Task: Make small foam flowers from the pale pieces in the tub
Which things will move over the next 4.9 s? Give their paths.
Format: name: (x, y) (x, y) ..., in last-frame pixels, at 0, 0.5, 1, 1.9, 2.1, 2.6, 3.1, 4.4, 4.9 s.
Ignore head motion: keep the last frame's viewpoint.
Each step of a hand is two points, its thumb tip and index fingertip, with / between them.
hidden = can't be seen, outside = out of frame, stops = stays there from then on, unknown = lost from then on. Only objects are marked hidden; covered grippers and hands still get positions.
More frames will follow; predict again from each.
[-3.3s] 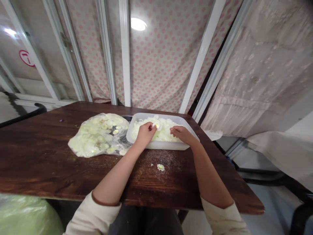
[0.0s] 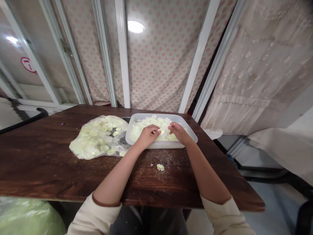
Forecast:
left hand: (161, 132)/(162, 134) (161, 131)/(160, 135) (161, 131)/(160, 135) (160, 131)/(157, 135) (160, 131)/(156, 135) stops
right hand: (168, 127)/(169, 130) (169, 125)/(171, 130) (168, 126)/(168, 128) (170, 125)/(171, 132) (169, 125)/(175, 133) (160, 135)/(162, 135) (159, 139)/(167, 143) (168, 125)/(167, 132) (163, 130)/(164, 133)

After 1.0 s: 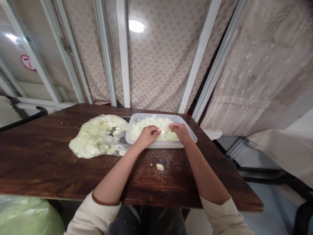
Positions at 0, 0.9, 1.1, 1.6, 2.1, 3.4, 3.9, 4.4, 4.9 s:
right hand: (169, 126)/(169, 128) (170, 125)/(172, 132) (169, 125)/(175, 133) (160, 134)/(162, 135) (159, 139)/(167, 143) (169, 124)/(168, 132) (163, 130)/(164, 133) (163, 131)/(165, 135) (163, 130)/(166, 136)

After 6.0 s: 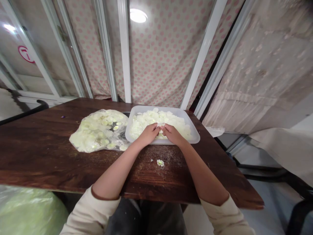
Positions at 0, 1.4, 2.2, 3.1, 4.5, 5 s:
small pale foam flower: (161, 128) (160, 127) (159, 126) (159, 126) (156, 123) (156, 123)
right hand: (161, 127)/(164, 133) (160, 128)/(163, 133) (161, 127)/(166, 132) (160, 128)/(166, 133) (166, 124)/(166, 124) (162, 127)/(163, 124)

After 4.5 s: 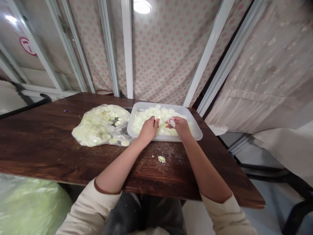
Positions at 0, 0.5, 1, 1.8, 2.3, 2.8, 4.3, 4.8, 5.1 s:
small pale foam flower: (157, 119) (157, 119) (158, 122) (158, 120) (158, 119) (159, 123) (162, 123) stops
left hand: (158, 120)/(156, 125) (159, 120)/(157, 125) (159, 122)/(157, 128) (159, 121)/(157, 127) (159, 121)/(157, 126) (161, 123)/(159, 131) (163, 125)/(161, 131) (161, 123)/(160, 125) (163, 124)/(160, 127)
right hand: (168, 120)/(168, 121) (164, 123)/(165, 120) (158, 133)/(161, 136) (167, 122)/(169, 126) (168, 120)/(169, 123) (170, 119)/(172, 123) (164, 123)/(163, 126) (164, 121)/(165, 124) (165, 123)/(164, 127)

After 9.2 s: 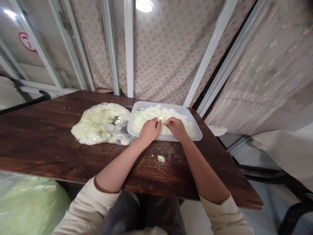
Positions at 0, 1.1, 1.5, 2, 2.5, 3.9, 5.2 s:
right hand: (163, 123)/(167, 126) (164, 122)/(170, 126) (165, 120)/(172, 125) (170, 118)/(172, 123) (170, 118)/(172, 125) (166, 127)/(165, 130) (166, 121)/(167, 126)

